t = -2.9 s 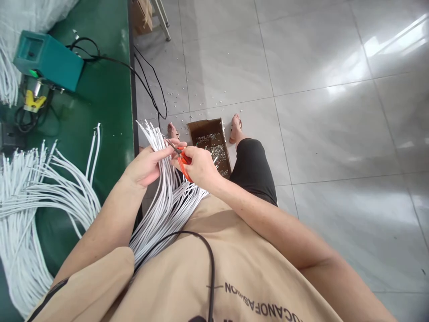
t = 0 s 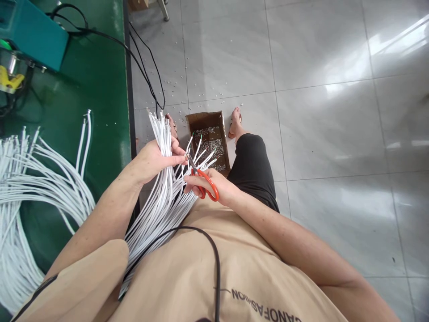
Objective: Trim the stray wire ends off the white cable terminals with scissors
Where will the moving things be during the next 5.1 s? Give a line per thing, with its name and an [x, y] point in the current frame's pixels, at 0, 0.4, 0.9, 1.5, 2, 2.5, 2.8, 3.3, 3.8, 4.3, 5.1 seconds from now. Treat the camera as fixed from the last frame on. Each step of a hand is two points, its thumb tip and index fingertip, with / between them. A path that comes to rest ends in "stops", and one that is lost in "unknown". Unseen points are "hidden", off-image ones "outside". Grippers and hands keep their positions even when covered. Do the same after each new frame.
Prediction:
orange-handled scissors: [201, 176] [200, 176] [222, 152] [208, 155] [209, 157] [205, 165] [200, 166] [200, 166] [204, 168] [209, 157] [210, 154]
right hand: [183, 178]/[191, 194] [183, 176]/[191, 193] [206, 143]/[207, 156] [191, 156]/[188, 156] [194, 156]/[193, 159] [198, 165]/[202, 171] [198, 168]/[204, 173] [197, 167]/[206, 171] [199, 166]/[204, 172] [189, 160]/[191, 159] [191, 152]/[194, 158]

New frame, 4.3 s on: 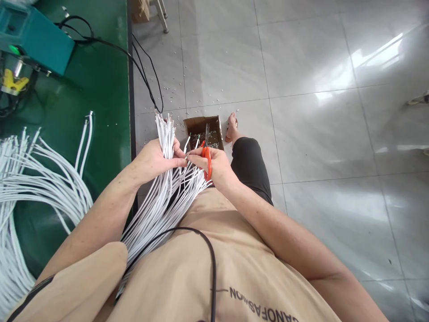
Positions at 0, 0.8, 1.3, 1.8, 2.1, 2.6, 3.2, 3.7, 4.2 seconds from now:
orange-handled scissors: [206, 156] [208, 153] [202, 148] [196, 154] [202, 150] [209, 142] [198, 156] stops
left hand: [188, 163]/[177, 154] [191, 161]/[178, 154] [183, 162]/[183, 141] [183, 150]/[182, 144] [188, 151]/[183, 140] [190, 153]/[185, 151] [189, 151]/[184, 148] [188, 151]/[185, 149] [191, 149]/[188, 150]
right hand: [188, 158]/[189, 158] [189, 151]/[193, 157] [192, 149]/[189, 149] [183, 154]/[186, 158] [191, 148]/[191, 153] [193, 139]/[200, 153] [195, 157]/[203, 164] [197, 157]/[204, 163] [198, 159]/[206, 163]

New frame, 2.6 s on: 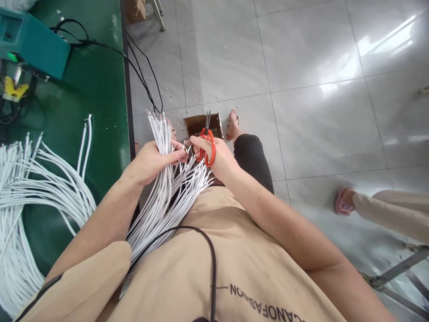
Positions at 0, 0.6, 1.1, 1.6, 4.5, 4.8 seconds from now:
orange-handled scissors: [207, 140] [197, 156] [197, 156] [199, 157] [209, 153] [203, 140]
right hand: [190, 138]/[198, 152] [194, 156]/[202, 164] [196, 157]/[203, 162] [198, 158]/[206, 162] [187, 152]/[195, 159] [184, 138]/[183, 141]

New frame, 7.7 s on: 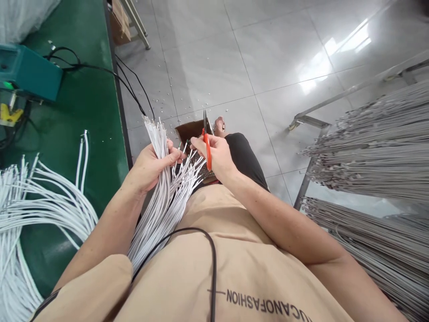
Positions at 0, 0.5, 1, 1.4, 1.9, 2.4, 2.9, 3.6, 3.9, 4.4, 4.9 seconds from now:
orange-handled scissors: [207, 142] [192, 142] [191, 142] [195, 157] [191, 158] [192, 157] [198, 140] [192, 145] [199, 144] [193, 146] [186, 151]
left hand: [184, 153]/[174, 149] [182, 155]/[181, 143] [181, 153]/[169, 151] [180, 152]/[167, 149] [180, 154]/[169, 149] [181, 148]/[169, 149] [182, 148]/[169, 149] [185, 155]/[172, 150] [183, 151]/[173, 149] [181, 154]/[175, 144] [177, 163]/[176, 140]
right hand: [190, 142]/[193, 149] [187, 143]/[185, 145] [179, 146]/[180, 150] [189, 155]/[195, 161] [189, 158]/[196, 163] [189, 158]/[198, 161] [183, 144]/[181, 144] [181, 147]/[180, 148] [184, 145]/[183, 149] [184, 145]/[184, 147] [174, 151]/[174, 152]

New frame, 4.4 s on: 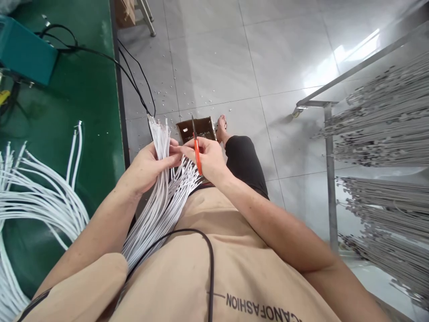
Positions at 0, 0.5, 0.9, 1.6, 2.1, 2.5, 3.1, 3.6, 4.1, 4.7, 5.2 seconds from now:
orange-handled scissors: [196, 148] [188, 152] [194, 152] [191, 161] [192, 161] [191, 161] [199, 145] [199, 146] [202, 140] [185, 136] [189, 127]
left hand: [183, 155]/[177, 144] [179, 165]/[179, 139] [179, 162]/[169, 161] [180, 156]/[166, 157] [179, 155]/[167, 153] [181, 154]/[168, 150] [182, 155]/[170, 150] [182, 154]/[171, 150] [182, 156]/[171, 148] [179, 145]/[179, 139] [176, 147]/[170, 135]
right hand: [187, 146]/[187, 148] [176, 152]/[175, 152] [180, 154]/[178, 156] [191, 162]/[195, 166] [191, 162]/[199, 167] [191, 162]/[198, 165] [186, 147]/[182, 147] [186, 148]/[181, 148] [184, 140]/[187, 147] [174, 138]/[178, 144] [174, 125]/[171, 126]

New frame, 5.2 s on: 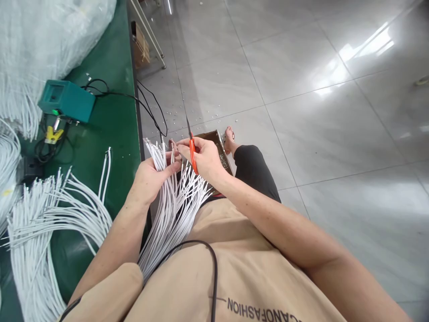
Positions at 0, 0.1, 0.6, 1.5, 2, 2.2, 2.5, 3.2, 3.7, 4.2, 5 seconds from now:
orange-handled scissors: [192, 147] [189, 147] [190, 151] [191, 165] [197, 160] [198, 151] [199, 151] [210, 145] [188, 141] [194, 147] [196, 157]
left hand: [182, 164]/[177, 153] [182, 163]/[178, 154] [183, 161]/[174, 156] [181, 164]/[171, 159] [182, 162]/[173, 159] [185, 163]/[175, 160] [185, 164]/[174, 160] [184, 166]/[178, 161] [175, 157]/[174, 152] [177, 157]/[165, 156] [181, 161]/[169, 155]
right hand: [179, 147]/[177, 147] [175, 148]/[176, 149] [174, 152]/[178, 158] [189, 167]/[197, 168] [189, 160]/[193, 164] [184, 156]/[181, 154] [184, 156]/[187, 158] [195, 142]/[199, 152] [170, 144]/[178, 149] [175, 149]/[186, 156] [189, 159]/[199, 164]

